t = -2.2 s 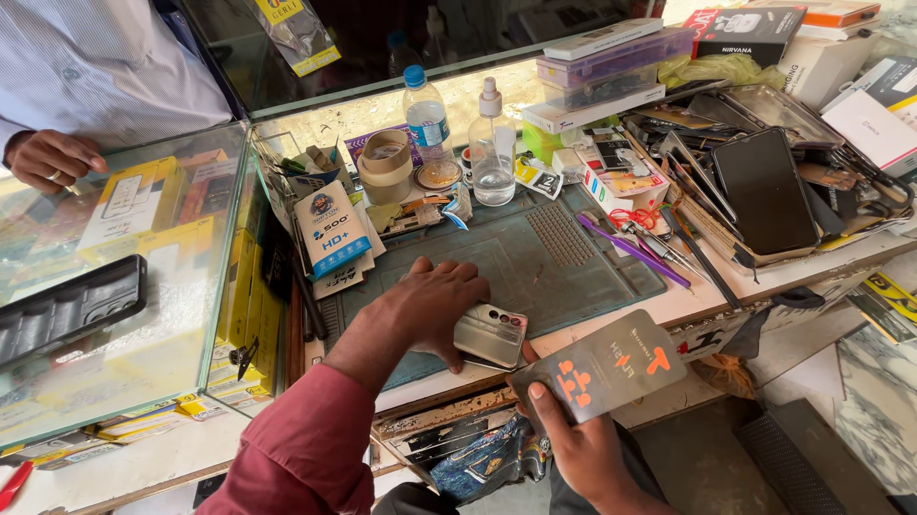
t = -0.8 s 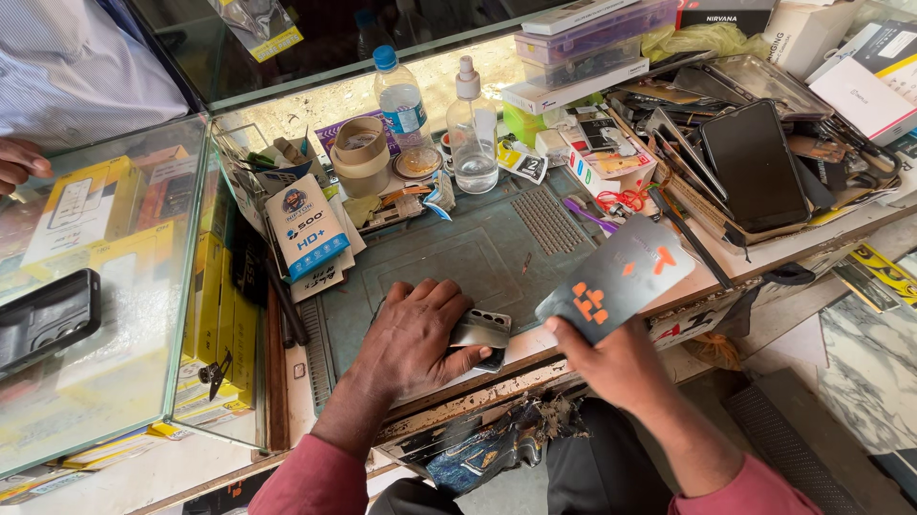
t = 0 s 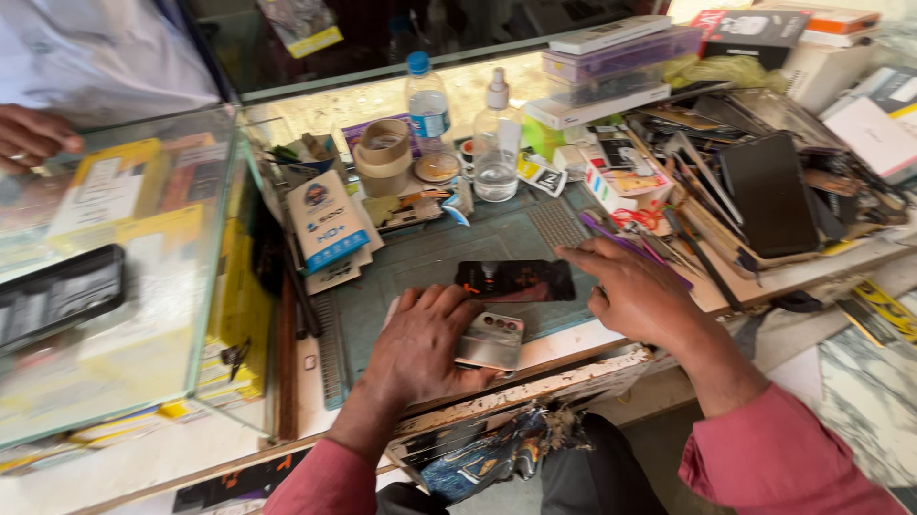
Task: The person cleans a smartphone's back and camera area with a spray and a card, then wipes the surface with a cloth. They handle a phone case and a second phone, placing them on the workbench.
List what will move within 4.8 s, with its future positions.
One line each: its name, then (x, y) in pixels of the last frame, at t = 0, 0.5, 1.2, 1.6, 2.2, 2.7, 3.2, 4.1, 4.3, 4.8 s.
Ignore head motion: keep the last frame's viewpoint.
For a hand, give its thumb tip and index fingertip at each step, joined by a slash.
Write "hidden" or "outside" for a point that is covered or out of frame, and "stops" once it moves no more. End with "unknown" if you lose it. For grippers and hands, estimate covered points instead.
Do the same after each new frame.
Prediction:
thin metal pry tool: hidden hidden hidden (319, 145) (544, 232) (581, 322) (541, 338) (534, 338) stops
right hand: (599, 299)/(563, 251) (670, 254)/(665, 237) (354, 160)/(343, 157) (332, 146)/(320, 143) (564, 211)/(578, 157) (566, 333)/(565, 319) (547, 351)/(534, 339) (549, 358)/(537, 346) (547, 351)/(535, 337) (550, 347)/(539, 334)

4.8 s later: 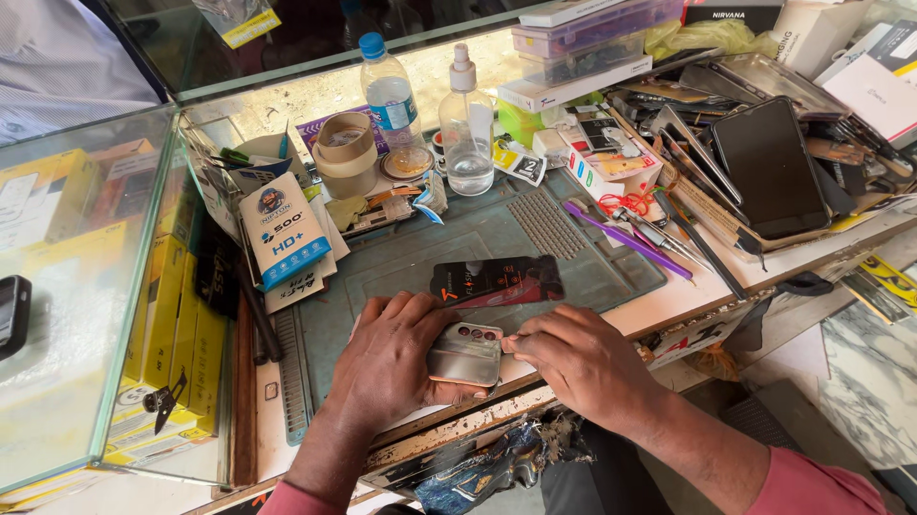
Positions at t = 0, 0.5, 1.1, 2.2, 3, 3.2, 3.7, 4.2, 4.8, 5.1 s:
thin metal pry tool: (514, 342) (512, 334) (513, 340) (510, 338) (531, 338) (525, 338) (541, 315) (542, 351) (534, 339) (535, 338)
left hand: (485, 408)/(453, 313) (487, 408)/(454, 311) (484, 409)/(452, 314) (485, 407)/(455, 311) (486, 406)/(452, 312) (487, 405)/(454, 313) (483, 402)/(455, 311) (460, 423)/(480, 323) (471, 426)/(464, 313) (469, 426)/(460, 312)
right hand: (531, 358)/(518, 345) (523, 343)/(527, 335) (525, 353)/(509, 343) (520, 359)/(511, 348) (518, 350)/(515, 339) (518, 353)/(512, 339) (530, 328)/(526, 308) (537, 357)/(535, 354) (527, 345)/(525, 348) (519, 344)/(525, 338)

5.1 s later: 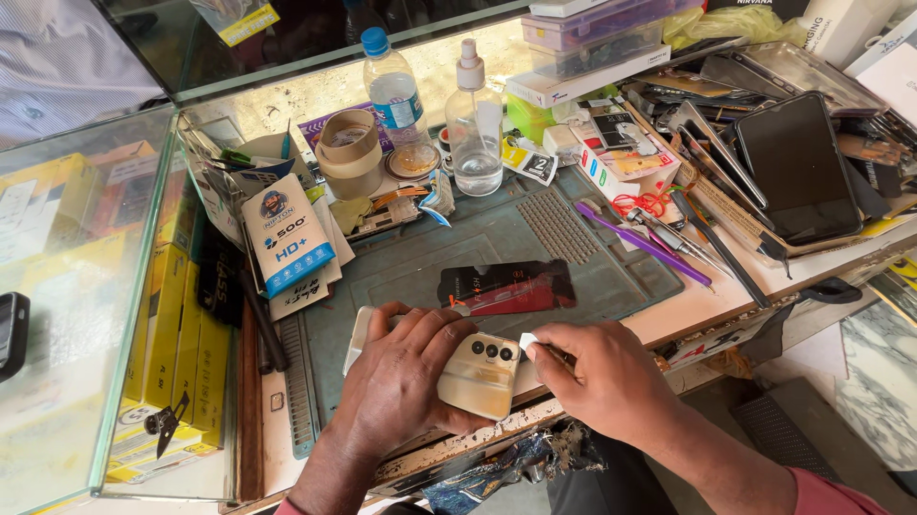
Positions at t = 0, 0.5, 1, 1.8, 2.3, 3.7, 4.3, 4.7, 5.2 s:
gold phone back cover with black inside: (464, 370) (463, 369) (464, 372) (466, 379) (466, 385) stops
thin metal pry tool: (545, 349) (523, 335) (543, 340) (547, 354) (529, 355) (544, 358) (537, 362) (524, 371) (532, 362)
left hand: (476, 442)/(466, 323) (474, 433)/(465, 328) (474, 446)/(466, 334) (472, 447)/(476, 331) (472, 454)/(479, 342) (468, 454)/(479, 337) (462, 459)/(484, 348) (462, 456)/(485, 349) (467, 449)/(483, 344)
right hand: (528, 355)/(535, 349) (525, 336)/(534, 337) (522, 343)/(542, 350) (524, 352)/(544, 366) (525, 363)/(538, 360) (525, 359)/(542, 361) (523, 370)/(537, 373) (523, 374)/(536, 368) (532, 364)/(543, 367)

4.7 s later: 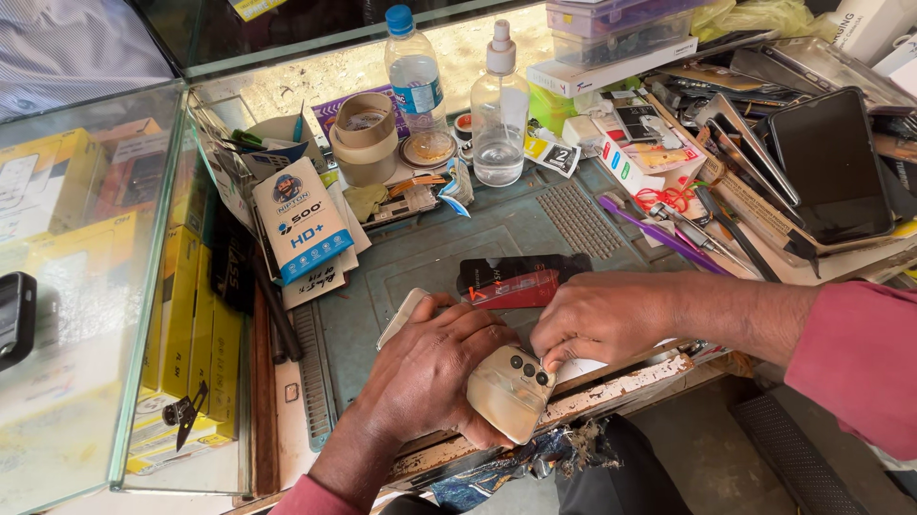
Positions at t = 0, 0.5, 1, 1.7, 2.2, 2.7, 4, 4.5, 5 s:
thin metal pry tool: (553, 368) (559, 357) (579, 373) (577, 372) (581, 371) (615, 378) (582, 380) (562, 371) (561, 379)
left hand: (489, 453)/(514, 344) (494, 446)/(512, 339) (489, 452)/(510, 346) (490, 445)/(508, 341) (491, 443)/(507, 336) (495, 447)/(508, 343) (515, 423)/(526, 351) (488, 448)/(512, 351) (486, 451)/(514, 356)
right hand: (553, 370)/(564, 364) (559, 360)/(569, 363) (563, 369)/(573, 387) (552, 362)/(563, 386) (554, 355)/(562, 387) (565, 364)/(588, 388) (564, 364)/(571, 391) (561, 377)/(583, 390) (561, 384)/(588, 396)

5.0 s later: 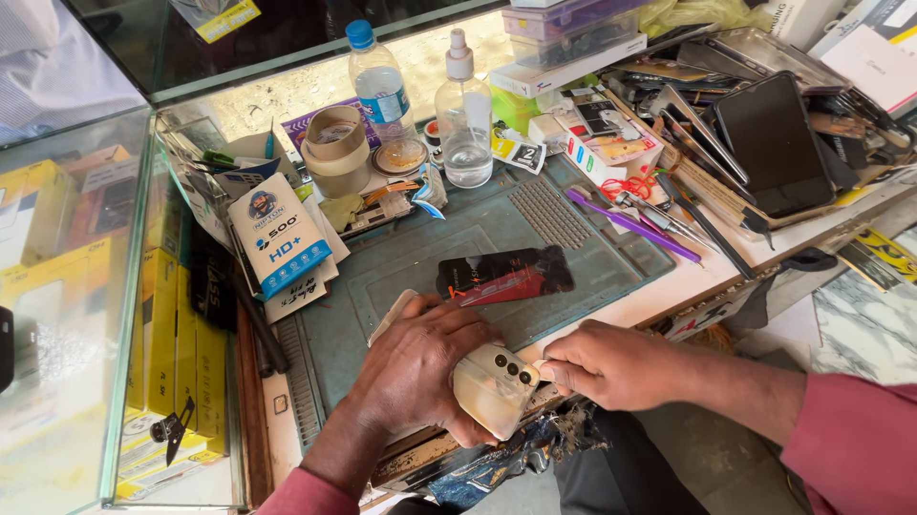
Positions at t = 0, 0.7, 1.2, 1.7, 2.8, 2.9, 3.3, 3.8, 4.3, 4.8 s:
thin metal pry tool: (545, 366) (560, 378) (563, 375) (542, 357) (519, 330) (519, 331) (519, 335) (519, 345) (523, 340) (534, 339)
right hand: (544, 371)/(572, 380) (542, 360)/(550, 390) (542, 350)/(556, 387) (543, 354)/(549, 353) (526, 330)/(532, 328) (527, 334)/(531, 332) (520, 338)/(529, 338) (521, 345)/(533, 351) (522, 336)/(533, 342) (538, 341)/(554, 341)

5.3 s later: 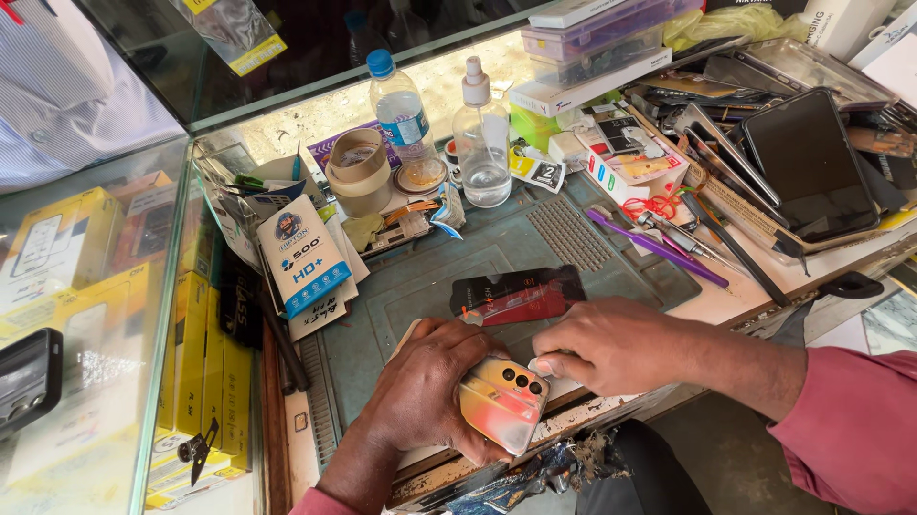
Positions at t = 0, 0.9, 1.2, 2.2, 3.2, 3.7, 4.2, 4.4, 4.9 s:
smartphone: (480, 395) (481, 386) (484, 367) (491, 369) (466, 362) (470, 363) (461, 361) stops
gold phone back cover with black inside: (487, 398) (486, 388) (490, 368) (494, 366) (356, 320) (311, 337) (320, 344) (303, 345) (272, 347)
thin metal pry tool: (543, 366) (552, 345) (585, 371) (576, 382) (572, 384) (569, 383) (570, 350) (576, 296) (599, 278)
left hand: (494, 456)/(505, 359) (499, 450)/(498, 351) (516, 434)/(487, 324) (523, 430)/(490, 322) (348, 364)/(362, 268) (208, 359)/(319, 275) (203, 356)/(318, 274) (187, 367)/(295, 277) (185, 381)/(246, 287)
right hand: (545, 370)/(556, 364) (554, 346)/(573, 349) (535, 412)/(550, 337) (524, 427)/(551, 340) (526, 424)/(540, 337) (529, 419)/(534, 335) (531, 391)/(529, 311) (559, 309)/(557, 260) (486, 407)/(480, 334)

